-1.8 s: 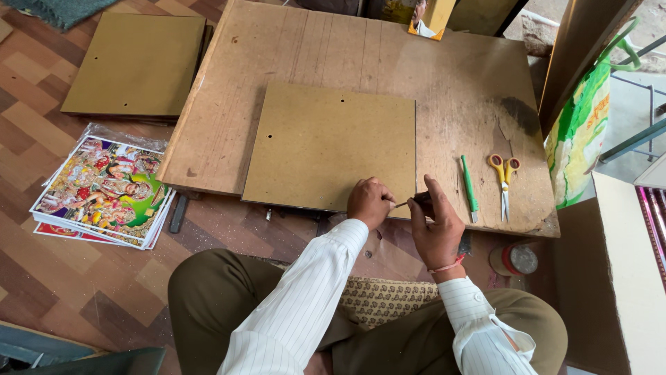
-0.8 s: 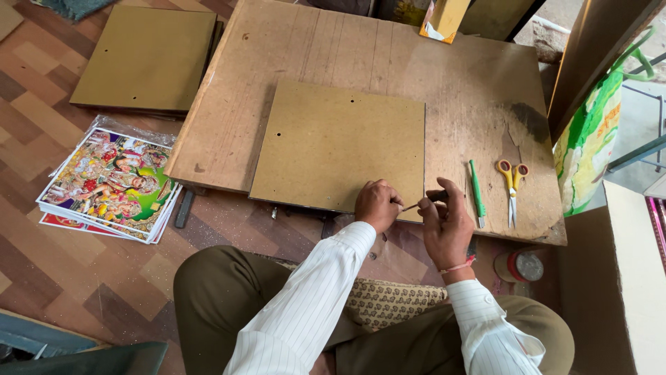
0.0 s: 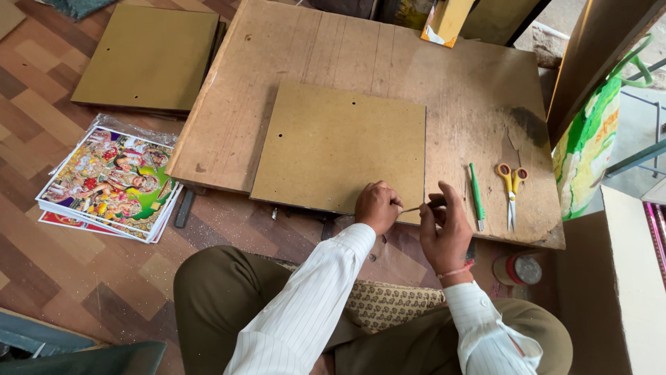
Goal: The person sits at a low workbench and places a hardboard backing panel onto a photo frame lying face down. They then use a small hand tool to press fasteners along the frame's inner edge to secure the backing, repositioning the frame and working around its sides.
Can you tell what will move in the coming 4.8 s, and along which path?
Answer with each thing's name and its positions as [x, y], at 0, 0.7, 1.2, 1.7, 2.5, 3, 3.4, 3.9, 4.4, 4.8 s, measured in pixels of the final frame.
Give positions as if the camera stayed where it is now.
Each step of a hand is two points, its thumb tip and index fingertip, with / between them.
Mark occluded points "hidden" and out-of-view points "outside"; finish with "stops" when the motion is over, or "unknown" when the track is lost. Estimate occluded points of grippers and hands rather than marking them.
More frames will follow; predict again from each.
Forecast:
small black-handled screwdriver: [425, 207] [441, 203] [430, 203] [425, 197] [430, 196] [426, 188] stops
right hand: [426, 206]/[442, 185] [439, 202]/[464, 176] [428, 202]/[451, 175] [421, 199]/[446, 173] [425, 194]/[447, 173] [423, 187]/[428, 167] [418, 182]/[427, 163] [417, 184]/[428, 162] [417, 183]/[426, 163] [416, 182]/[432, 171]

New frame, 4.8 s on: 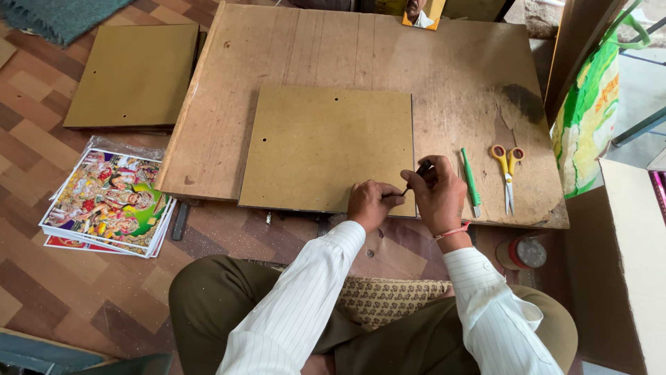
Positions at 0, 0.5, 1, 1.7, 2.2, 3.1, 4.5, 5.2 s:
right hand: [408, 173]/[424, 160] [422, 179]/[425, 162] [416, 177]/[429, 169] [413, 179]/[420, 158] [413, 182]/[417, 157] [419, 185]/[422, 163] [408, 175]/[424, 172] [414, 177]/[421, 160]

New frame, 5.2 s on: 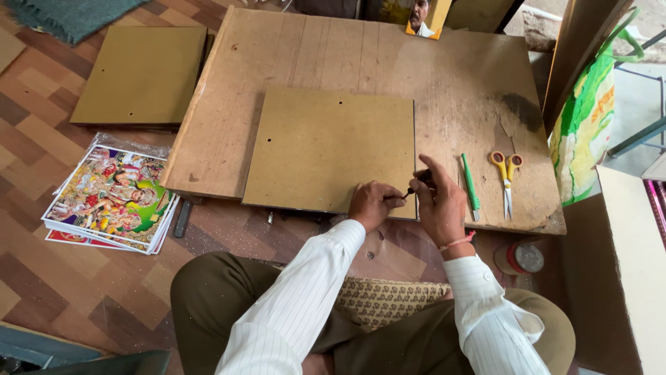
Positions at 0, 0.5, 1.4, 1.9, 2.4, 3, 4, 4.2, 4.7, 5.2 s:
small black-handled screwdriver: [418, 181] [418, 181] [417, 182] [411, 182] [412, 183] [417, 185] [420, 183] [416, 183] [417, 182] [353, 291]
right hand: [414, 181]/[421, 166] [410, 180]/[421, 171] [417, 180]/[418, 172] [413, 181]/[415, 164] [412, 182]/[425, 168] [409, 181]/[424, 176] [414, 180]/[423, 166] [416, 181]/[415, 166] [415, 178]/[421, 169] [362, 299]/[360, 294]

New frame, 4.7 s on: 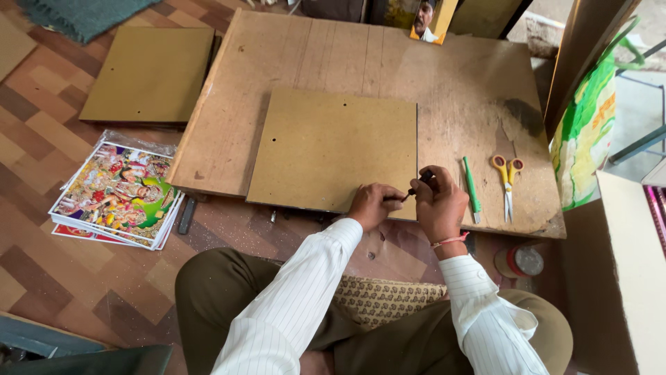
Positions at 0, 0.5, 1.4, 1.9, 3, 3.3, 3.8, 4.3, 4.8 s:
photo frame with brown hardboard backing: [336, 153] [344, 149] [359, 149] [362, 148] [357, 146] [358, 146] [356, 148] [352, 148] [362, 148]
small black-handled screwdriver: [419, 183] [354, 290] [369, 313] [369, 313] [369, 313] [369, 313] [369, 313] [369, 308] [371, 251]
left hand: [400, 205]/[402, 195] [394, 206]/[404, 203] [315, 214]/[315, 218] [335, 218]/[337, 224] [350, 214]/[346, 212] [353, 214]/[349, 211] [350, 213]/[346, 212] [341, 206]/[337, 199] [352, 212]/[350, 208]
right hand: [417, 181]/[424, 172] [363, 300]/[360, 295] [368, 228]/[370, 224] [371, 233]/[378, 230] [363, 214]/[363, 208] [365, 214]/[364, 207] [369, 215]/[369, 201] [381, 317]/[371, 304] [388, 257]/[400, 224]

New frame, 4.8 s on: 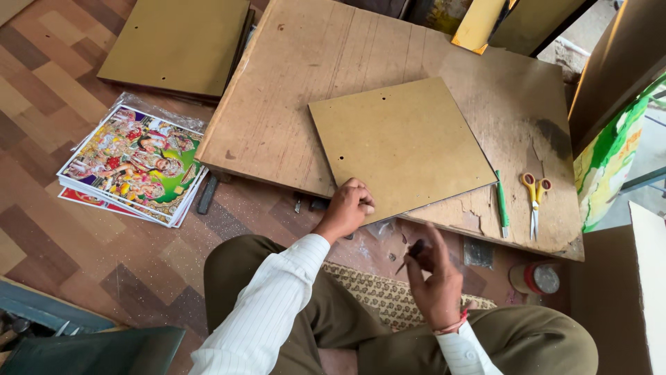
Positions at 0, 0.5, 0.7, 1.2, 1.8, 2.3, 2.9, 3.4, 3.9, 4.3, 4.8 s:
small black-handled screwdriver: [412, 254] [402, 207] [390, 199] [386, 197] [389, 197] [390, 196] [386, 195] [387, 194] [389, 202] [384, 202] [379, 200]
right hand: [408, 260]/[425, 229] [401, 211]/[416, 185] [395, 201]/[406, 176] [398, 201]/[411, 175] [397, 199]/[413, 180] [394, 199]/[414, 177] [389, 195]/[406, 171] [391, 192]/[410, 169] [390, 197]/[406, 183] [391, 200]/[399, 183] [395, 201]/[394, 174]

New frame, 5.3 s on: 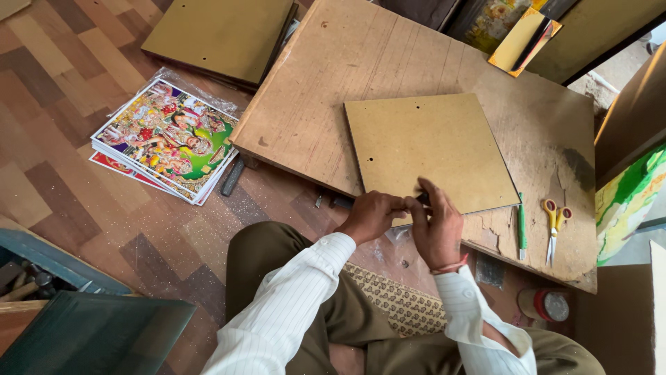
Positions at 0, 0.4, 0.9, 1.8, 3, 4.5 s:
right hand: [412, 199]/[422, 182] [410, 201]/[422, 194] [412, 202]/[418, 187] [421, 204]/[423, 193] [418, 204]/[420, 189] [411, 205]/[419, 203]

